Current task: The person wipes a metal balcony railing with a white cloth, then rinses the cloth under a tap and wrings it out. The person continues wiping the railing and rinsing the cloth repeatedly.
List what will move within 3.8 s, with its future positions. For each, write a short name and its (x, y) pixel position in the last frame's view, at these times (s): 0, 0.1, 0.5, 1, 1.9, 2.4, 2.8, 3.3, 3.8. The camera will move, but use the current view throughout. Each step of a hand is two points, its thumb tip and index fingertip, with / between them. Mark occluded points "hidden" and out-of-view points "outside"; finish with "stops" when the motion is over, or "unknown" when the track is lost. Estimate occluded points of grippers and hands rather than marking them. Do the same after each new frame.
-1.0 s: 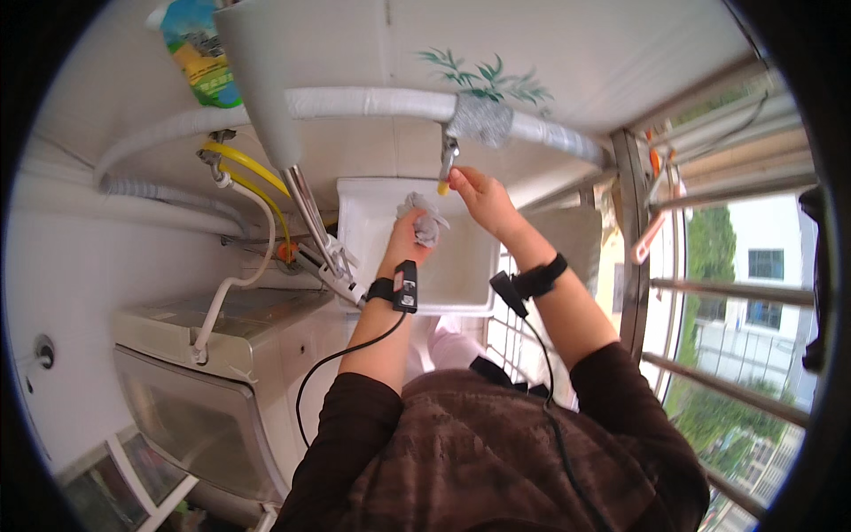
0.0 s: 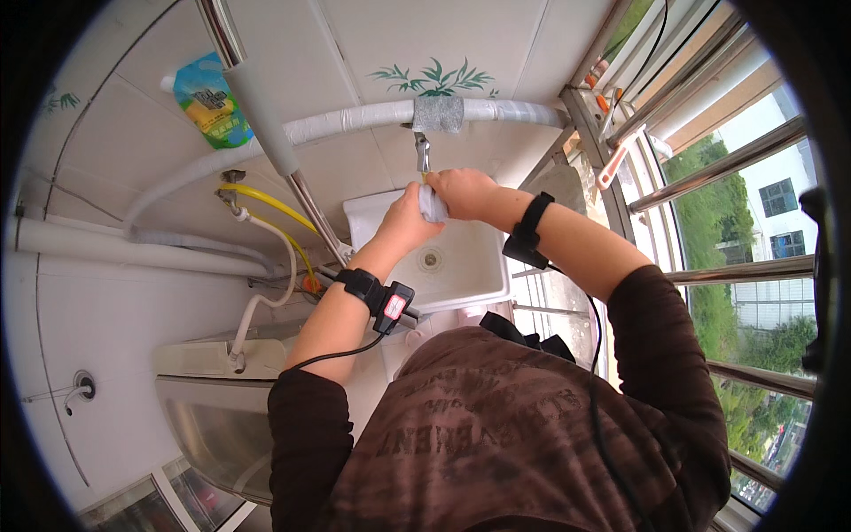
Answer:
white cloth: (432, 203) (434, 207) (428, 208) (428, 214) (419, 204) (417, 196) (412, 210) (416, 221) (419, 207)
left hand: (442, 223)/(426, 194) (435, 224)/(424, 198) (420, 217)/(419, 202) (413, 224)/(419, 201) (419, 214)/(408, 200) (405, 205)/(410, 181) (408, 224)/(402, 204) (430, 235)/(412, 213) (414, 212)/(411, 196)
right hand: (444, 205)/(438, 189) (446, 214)/(441, 197) (435, 230)/(434, 223) (429, 232)/(419, 204) (422, 211)/(414, 196) (423, 216)/(413, 209) (422, 223)/(414, 184) (425, 217)/(416, 207) (425, 216)/(418, 208)

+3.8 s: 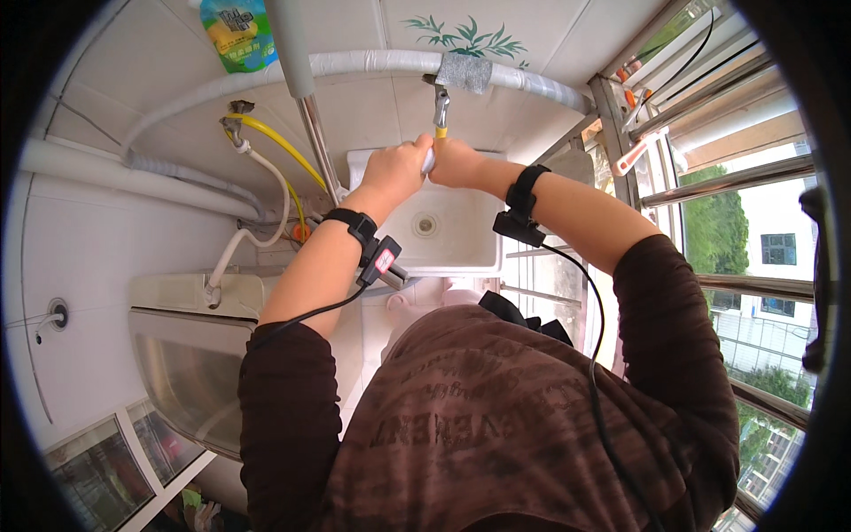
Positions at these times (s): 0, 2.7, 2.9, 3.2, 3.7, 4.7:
white cloth: (428, 161) (285, 274) (387, 236) (441, 270) (487, 285) (436, 284)
left hand: (422, 164)/(423, 147) (299, 342)/(256, 216) (406, 242)/(392, 210) (434, 274)/(436, 242) (464, 271)/(481, 250) (390, 273)/(387, 244)
right hand: (432, 171)/(427, 162) (617, 268)/(582, 259) (447, 232)/(451, 216) (465, 268)/(460, 238) (479, 307)/(510, 238) (494, 253)/(495, 239)

